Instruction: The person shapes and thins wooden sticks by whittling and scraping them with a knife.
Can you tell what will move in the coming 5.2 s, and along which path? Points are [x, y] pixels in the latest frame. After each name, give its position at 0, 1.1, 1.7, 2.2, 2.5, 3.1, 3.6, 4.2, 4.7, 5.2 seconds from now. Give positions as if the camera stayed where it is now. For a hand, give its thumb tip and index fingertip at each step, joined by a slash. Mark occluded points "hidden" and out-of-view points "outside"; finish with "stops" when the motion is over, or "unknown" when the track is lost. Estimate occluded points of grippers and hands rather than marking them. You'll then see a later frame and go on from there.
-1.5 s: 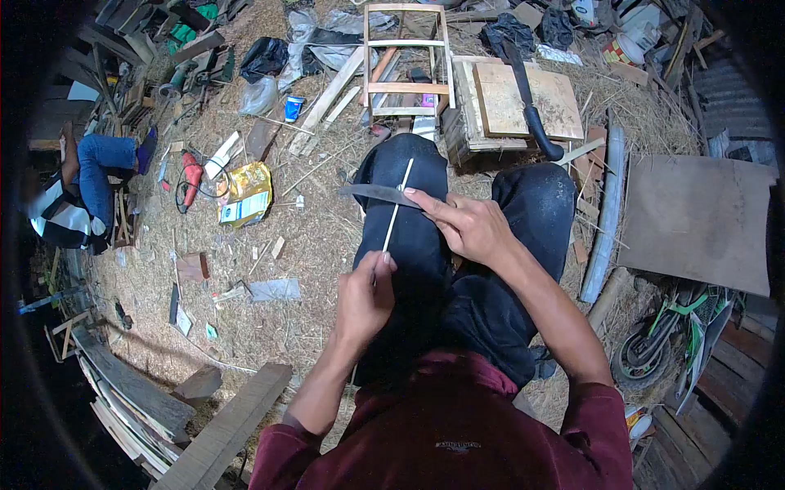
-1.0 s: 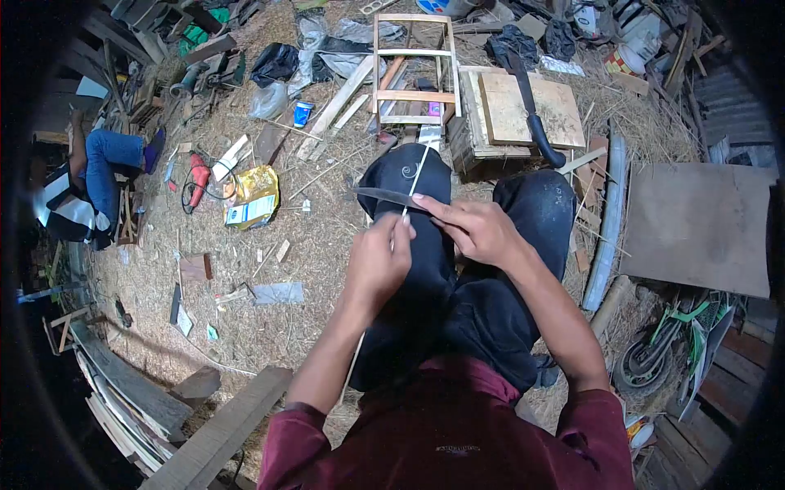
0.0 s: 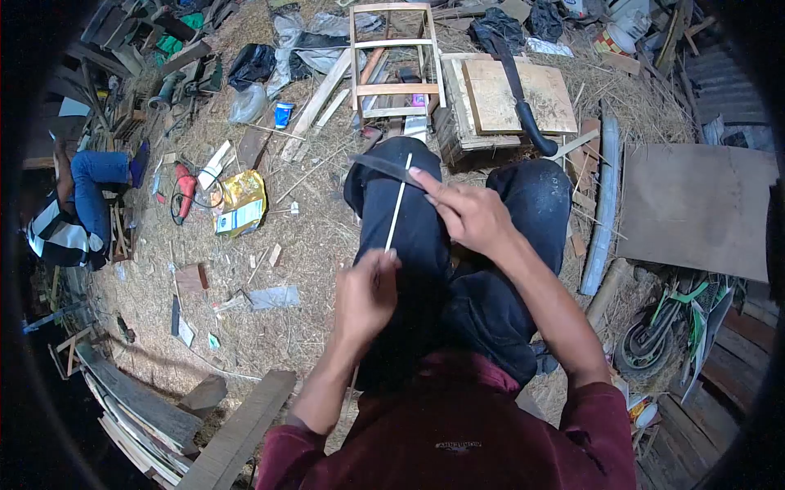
thin wooden stick: [389, 241] [390, 227] [388, 238] [387, 266] [390, 237] [391, 212] [387, 275] [386, 254] [390, 222] [384, 272]
steel whittling knife: [395, 171] [381, 209] [381, 204] [391, 185] [388, 189] [379, 199] [400, 172] [391, 192] [379, 203] [388, 189]
left hand: [388, 257]/[391, 264] [392, 239]/[397, 256] [387, 249]/[390, 261] [386, 284]/[391, 288] [388, 249]/[391, 259] [391, 220]/[397, 235] [388, 288]/[389, 293] [388, 267]/[386, 271] [388, 232]/[391, 246] [382, 288]/[386, 291]
right hand: [433, 201]/[413, 173] [429, 233]/[402, 206] [425, 229]/[400, 202] [428, 216]/[406, 187] [431, 215]/[405, 187] [426, 224]/[395, 199] [437, 203]/[418, 170] [432, 218]/[409, 189] [422, 229]/[397, 203] [429, 216]/[407, 186]

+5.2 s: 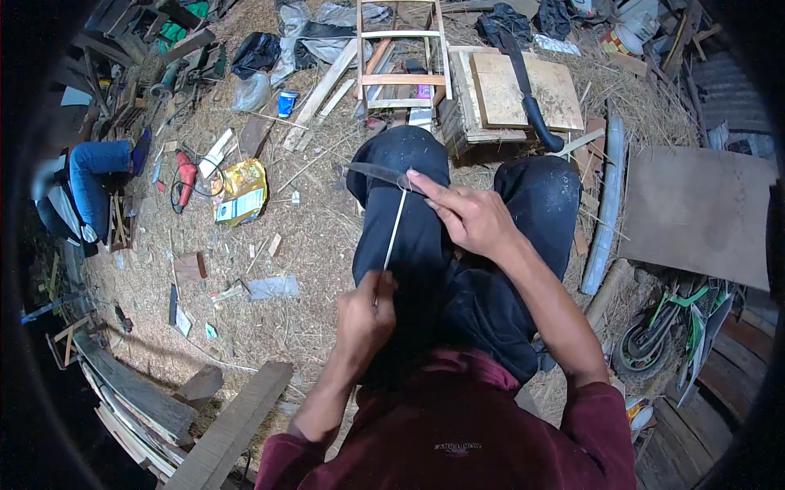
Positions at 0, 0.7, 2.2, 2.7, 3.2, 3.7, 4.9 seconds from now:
thin wooden stick: [386, 262] [395, 267] [401, 215] [396, 258] [391, 201] [391, 203] [394, 267]
steel whittling knife: [394, 178] [409, 155] [389, 188] [417, 135] [399, 173] [382, 187] [402, 156]
left hand: [384, 279]/[389, 282] [393, 281]/[390, 286] [397, 223]/[410, 246] [393, 270]/[403, 283] [388, 207]/[399, 212] [388, 213]/[398, 220] [387, 284]/[394, 291]
right hand: [434, 207]/[413, 174] [446, 189]/[428, 154] [434, 216]/[408, 185] [447, 178]/[434, 142] [437, 200]/[420, 163] [430, 209]/[401, 176] [438, 190]/[421, 152]

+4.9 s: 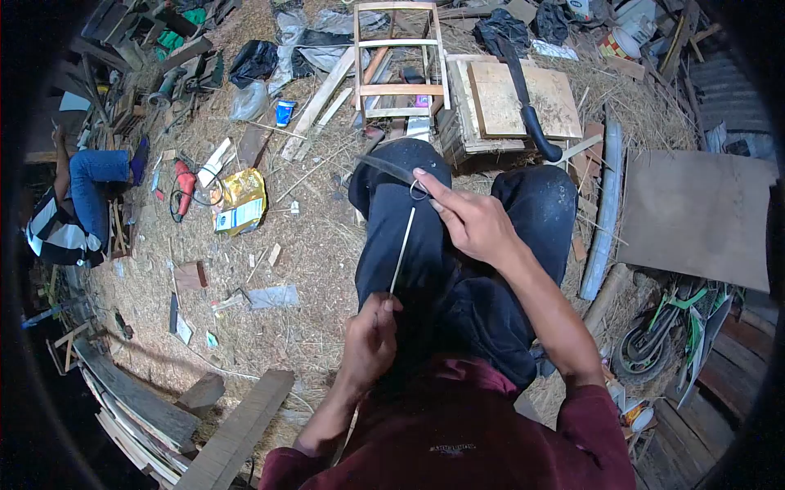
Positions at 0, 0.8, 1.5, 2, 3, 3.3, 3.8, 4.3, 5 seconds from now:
thin wooden stick: [394, 283] [393, 246] [395, 247] [389, 276] [391, 225] [393, 216] [387, 258] [393, 237] [390, 271]
steel whittling knife: [401, 174] [386, 210] [391, 201] [400, 181] [383, 190] [387, 187] [387, 199] [387, 201] [398, 175]
left hand: [388, 301]/[394, 306] [388, 261]/[397, 276] [391, 257]/[398, 275] [386, 292]/[391, 300] [392, 236]/[391, 207] [394, 225]/[395, 202] [382, 276]/[381, 246] [390, 252]/[392, 227] [382, 306]/[385, 278]
right hand: [437, 207]/[420, 171] [430, 229]/[403, 201] [432, 224]/[408, 193] [451, 204]/[431, 170] [428, 222]/[402, 192] [430, 218]/[403, 189] [429, 222]/[400, 198] [427, 228]/[402, 197] [433, 208]/[414, 175]

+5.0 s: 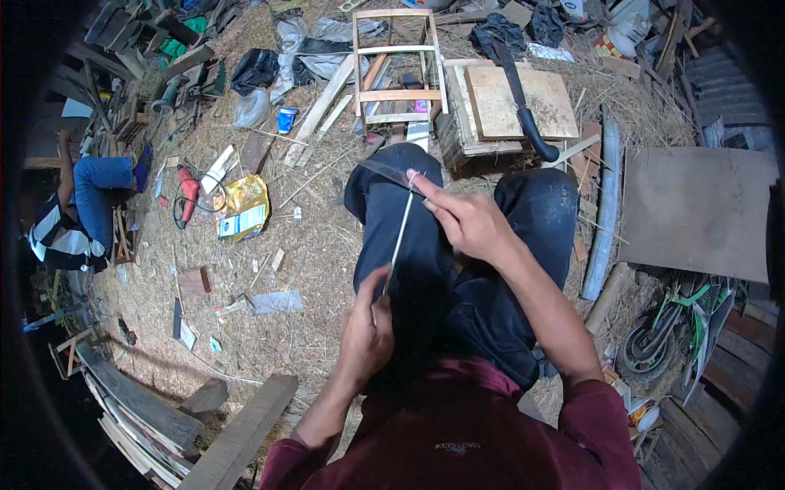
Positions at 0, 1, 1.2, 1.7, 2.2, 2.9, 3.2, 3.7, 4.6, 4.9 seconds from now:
thin wooden stick: [391, 269] [388, 216] [389, 215] [392, 230] [392, 242] [393, 234] [395, 240] [394, 245] [386, 269] [392, 219]
steel whittling knife: [397, 176] [414, 174] [402, 196] [405, 204] [406, 200] [404, 199] [408, 191] [413, 179] [407, 194] [404, 196]
left hand: [383, 304]/[386, 276] [384, 227]/[382, 235] [386, 225]/[378, 234] [389, 245]/[382, 247] [391, 262]/[386, 264] [391, 248]/[384, 250] [394, 257]/[386, 260] [388, 262]/[385, 264] [383, 285]/[390, 288] [389, 228]/[395, 239]
right hand: [432, 208]/[412, 175] [452, 196]/[453, 187] [443, 200]/[442, 196] [442, 197]/[444, 198] [445, 205]/[447, 200] [444, 202]/[443, 199] [446, 196]/[447, 196] [445, 199]/[443, 192] [447, 199]/[447, 198] [440, 199]/[443, 199]

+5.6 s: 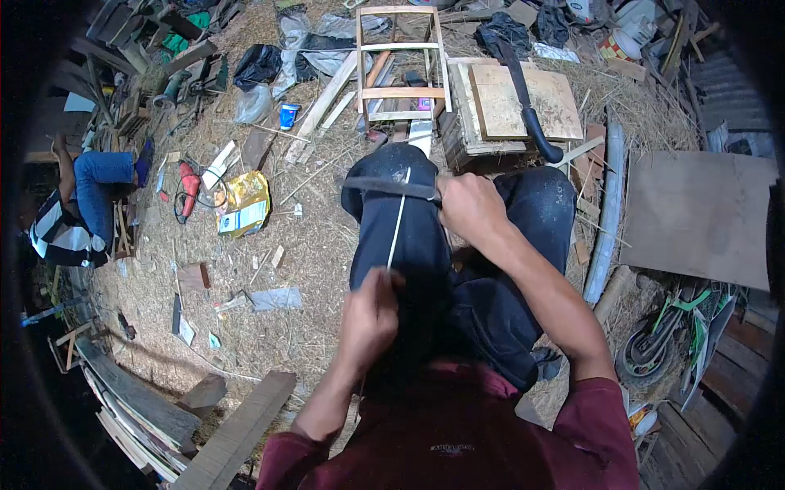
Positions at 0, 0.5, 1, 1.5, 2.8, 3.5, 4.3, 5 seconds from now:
thin wooden stick: [390, 260] [396, 259] [392, 223] [400, 264] [382, 218] [379, 252] [377, 241] [388, 235]
steel whittling knife: [410, 190] [414, 176] [403, 208] [443, 137] [375, 195] [383, 191] [458, 125] [401, 131]
left hand: [385, 274]/[396, 284] [390, 274]/[399, 281] [389, 235]/[393, 245] [394, 279]/[406, 290] [376, 229]/[381, 244] [376, 268]/[380, 276] [373, 254]/[384, 269] [385, 244]/[388, 215]
right hand: [447, 199]/[447, 196] [453, 192]/[453, 188] [439, 203]/[441, 203] [454, 169]/[453, 161] [428, 226]/[397, 201] [435, 222]/[404, 198] [450, 175]/[450, 142] [411, 163]/[408, 139]

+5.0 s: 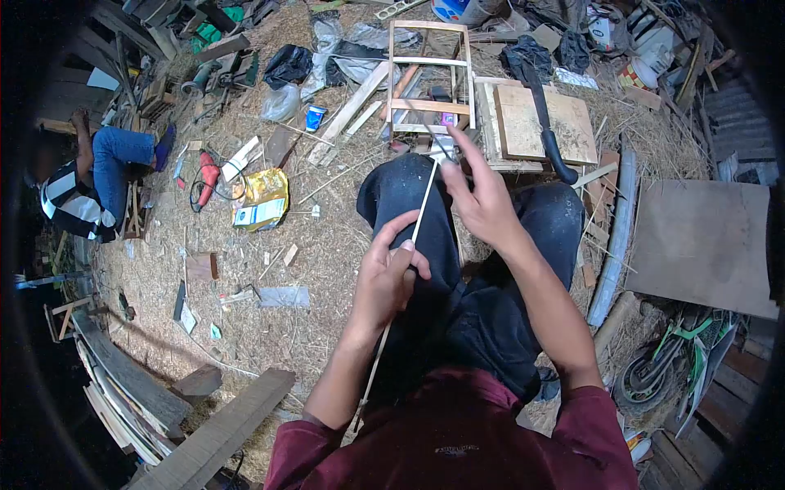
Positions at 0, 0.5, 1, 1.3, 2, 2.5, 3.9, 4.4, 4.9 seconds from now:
steel whittling knife: [435, 138] [399, 207] [401, 210] [403, 197] [401, 215] [405, 200] [432, 211] [430, 222] [433, 196]
right hand: [443, 169]/[441, 147] [444, 233]/[419, 207] [444, 233]/[421, 210] [452, 225]/[429, 202] [449, 235]/[424, 212] [451, 230]/[428, 204] [462, 232]/[466, 225] [465, 227]/[472, 222] [471, 209]/[474, 205]

